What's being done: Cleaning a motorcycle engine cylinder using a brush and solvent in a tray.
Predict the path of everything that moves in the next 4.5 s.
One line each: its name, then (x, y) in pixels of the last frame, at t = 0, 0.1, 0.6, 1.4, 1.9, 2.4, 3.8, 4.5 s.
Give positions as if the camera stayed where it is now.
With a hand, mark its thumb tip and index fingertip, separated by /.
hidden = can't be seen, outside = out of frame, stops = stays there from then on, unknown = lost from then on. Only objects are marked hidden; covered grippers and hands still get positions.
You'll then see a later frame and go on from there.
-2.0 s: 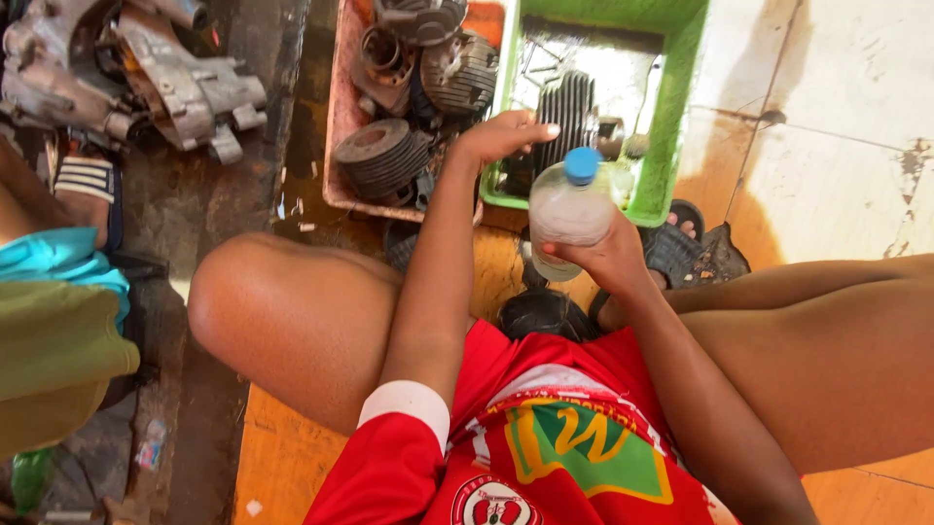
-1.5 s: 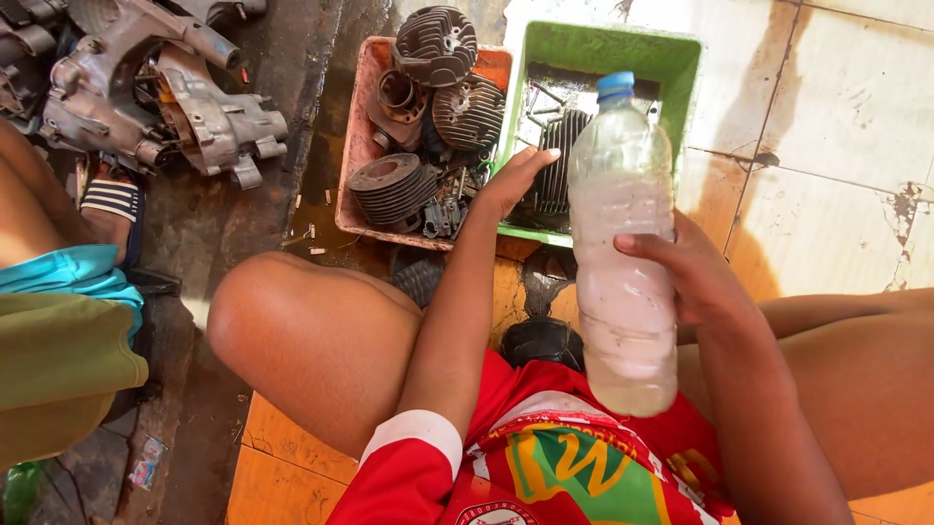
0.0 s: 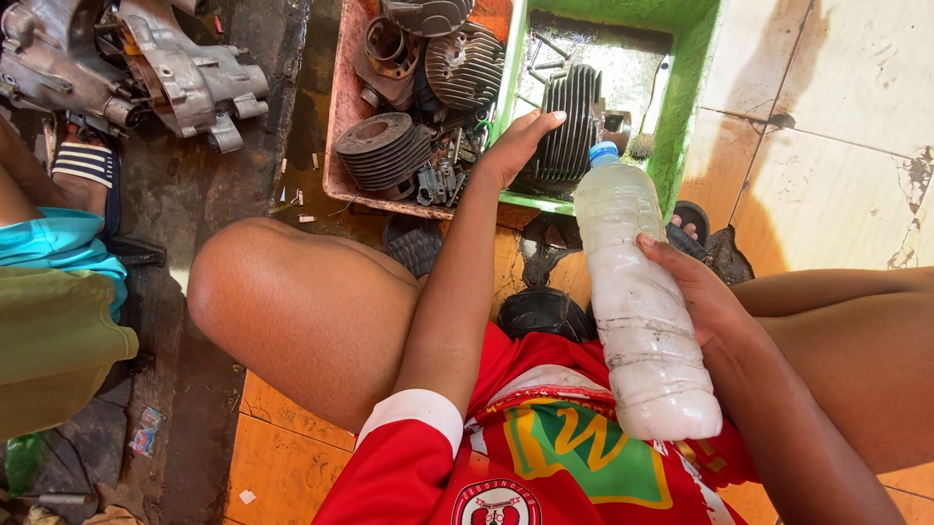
clear plastic bottle with blue cap: (639, 292) (635, 288) (615, 277) (581, 280) (571, 281) (598, 276) (595, 296) (596, 285)
left hand: (574, 112)/(555, 105) (567, 112)/(547, 108) (559, 115)/(548, 112) (537, 102)/(547, 109) (546, 103)/(557, 109) (545, 102)/(553, 107) (541, 98)/(553, 107) (538, 100)/(557, 115)
right hand: (647, 252)/(631, 253) (640, 249)/(627, 247) (626, 224)/(609, 226) (594, 223)/(576, 226) (581, 229)/(563, 234) (618, 222)/(601, 220) (611, 243)/(591, 253) (623, 236)/(604, 236)

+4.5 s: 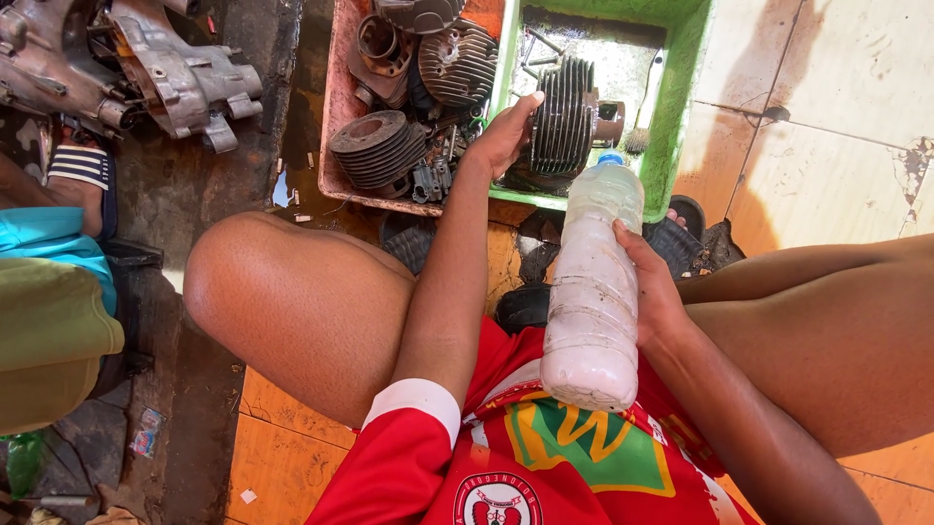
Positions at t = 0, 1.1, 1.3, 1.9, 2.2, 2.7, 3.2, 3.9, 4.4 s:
clear plastic bottle with blue cap: (595, 280) (587, 293) (581, 294) (584, 298) (584, 299) (594, 277) (575, 285) (531, 241) (500, 243)
left hand: (536, 97)/(556, 112) (539, 96)/(546, 104) (541, 95)/(539, 100) (540, 93)/(552, 103) (539, 93)/(557, 112) (543, 97)/(540, 99) (558, 106)/(542, 103) (563, 108)/(560, 123) (570, 107)/(550, 120)
right hand: (622, 230)/(603, 231) (600, 243)/(582, 248) (590, 245)/(572, 251) (587, 243)/(573, 246) (586, 241)/(568, 244) (609, 223)/(594, 227) (581, 235)/(560, 251) (542, 269)/(543, 213) (513, 253)/(494, 207)

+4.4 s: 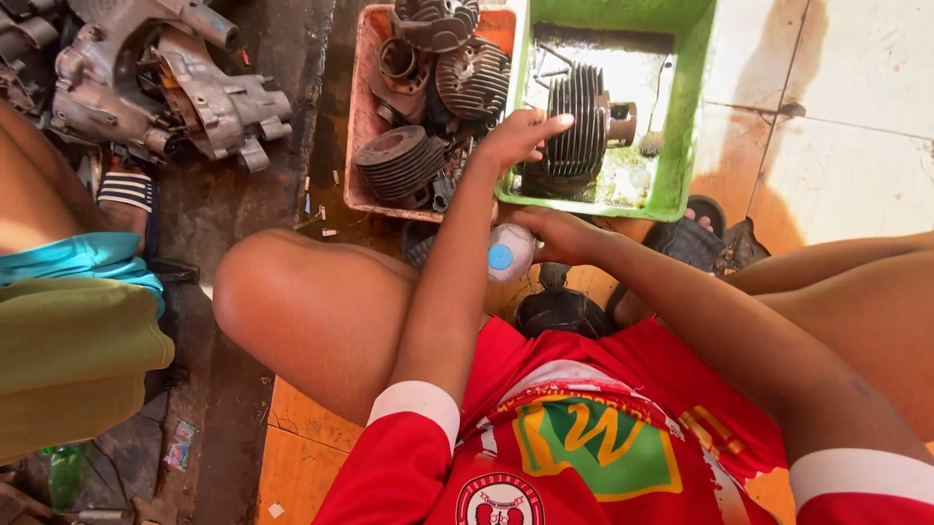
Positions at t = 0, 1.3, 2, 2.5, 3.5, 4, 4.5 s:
black finned engine cylinder: (578, 124) (581, 143) (576, 135) stops
paintbrush with black-tipped wooden handle: (660, 108) hidden (669, 120) (639, 105) (636, 118) (636, 107) (638, 98)
left hand: (571, 118)/(554, 131) (559, 158)/(554, 161) (563, 140)/(557, 144) (560, 147)/(550, 141) (559, 130)/(541, 129) (565, 133)/(563, 138) (562, 137)/(560, 137)
right hand: (521, 261)/(502, 218) (649, 119)/(659, 115) (644, 132)/(649, 110) (620, 107)/(619, 108) (617, 116)/(614, 125) (619, 99)/(624, 102) (618, 90)/(619, 95)

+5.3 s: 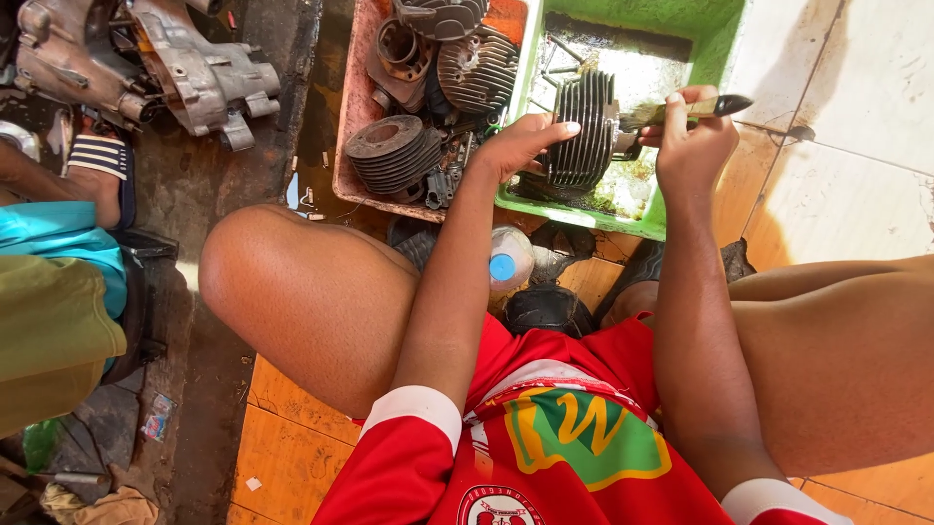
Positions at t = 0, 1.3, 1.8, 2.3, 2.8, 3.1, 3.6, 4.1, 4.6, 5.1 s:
paintbrush with black-tipped wooden handle: (686, 111) (664, 117) (664, 108) (638, 109) (627, 113) (613, 147) (570, 185) (640, 145) (662, 118) (668, 107)
left hand: (573, 129)/(555, 123) (574, 128)/(562, 124) (573, 128)/(554, 120) (571, 128)/(567, 132) (570, 122)/(572, 133) (570, 99)/(565, 109) (573, 100)/(565, 107) (575, 115)/(577, 121) (567, 123)/(568, 130) (567, 124)/(571, 137)
right hand: (674, 94)/(670, 97) (638, 103)/(634, 99) (639, 101)/(632, 110) (619, 97)/(614, 96) (608, 105)/(603, 117) (602, 133)/(594, 137) (558, 170)/(559, 168) (637, 122)/(628, 118) (652, 107)/(637, 119) (646, 92)/(640, 100)

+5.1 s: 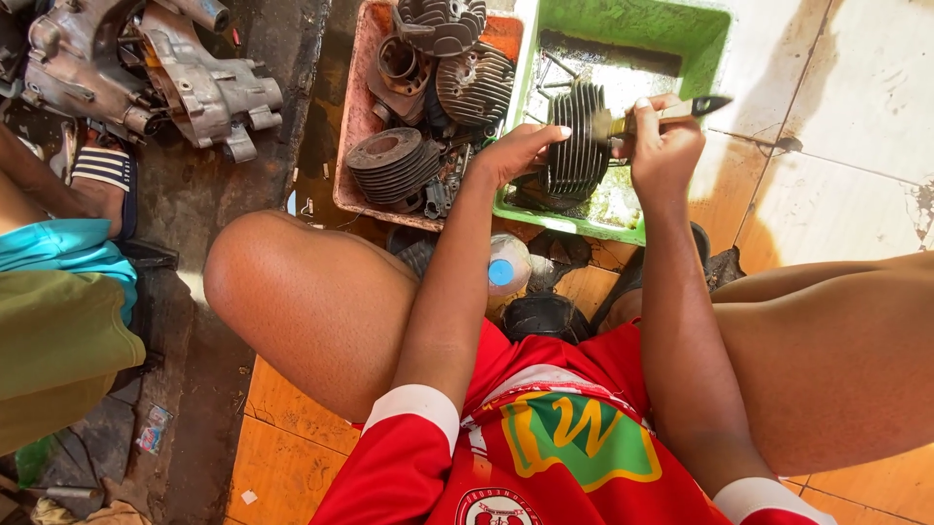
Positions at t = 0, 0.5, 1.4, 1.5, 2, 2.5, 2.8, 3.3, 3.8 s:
black finned engine cylinder: (578, 140) (580, 140) (577, 142) (577, 139) (587, 140) (584, 151) (585, 154) (589, 147) (599, 156)
paintbrush with black-tipped wooden handle: (661, 117) (691, 111) (638, 143) (639, 139) (646, 154) (651, 148) (631, 148) (645, 145) (648, 151)
left hand: (564, 135)/(569, 147) (572, 144)/(565, 145) (568, 110)/(548, 143) (571, 115)/(555, 121) (568, 161)/(553, 144) (557, 186)/(544, 162) (570, 128)/(558, 148) (578, 153)/(565, 137) (576, 179)/(558, 160)
right hand: (640, 103)/(634, 111) (681, 93)/(680, 86) (629, 145)/(631, 124) (631, 143)/(632, 122) (628, 155)/(635, 135) (645, 142)/(660, 138) (625, 142)/(639, 130) (637, 133)/(655, 125) (625, 145)/(645, 135)

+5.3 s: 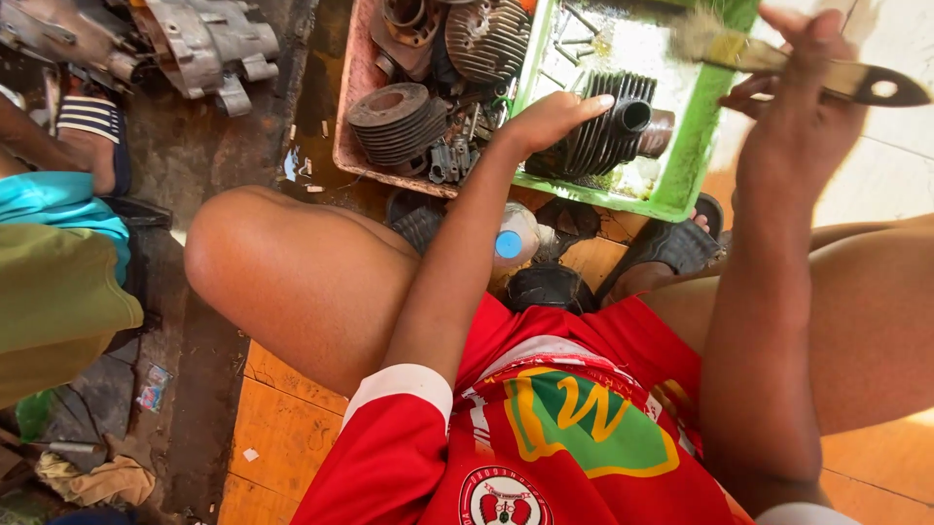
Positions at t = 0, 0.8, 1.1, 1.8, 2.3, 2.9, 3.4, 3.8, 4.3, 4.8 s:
black finned engine cylinder: (613, 127) (607, 127) (606, 127) (607, 125) (606, 128) (587, 135) (594, 130) (600, 134) stops
paintbrush with black-tipped wooden handle: (795, 64) (660, 142) (655, 150) (681, 167) (668, 167) (619, 122) (632, 90) (647, 71) (662, 51) (672, 47)
left hand: (605, 101)/(578, 133) (623, 97)/(598, 111) (615, 100)/(593, 115) (614, 96)/(588, 99) (600, 100)/(586, 115) (607, 105)/(582, 109) (612, 98)/(583, 98) (593, 108)/(581, 119) (595, 102)/(585, 121) (595, 113)/(579, 115)
right hand: (827, 29)/(766, 17) (640, 126)/(641, 117) (636, 134)/(637, 125) (679, 148)/(676, 148) (657, 144)/(651, 147) (599, 128)/(599, 118) (613, 109)/(624, 104) (632, 86)/(626, 93) (647, 54)/(648, 51) (650, 58)/(654, 59)

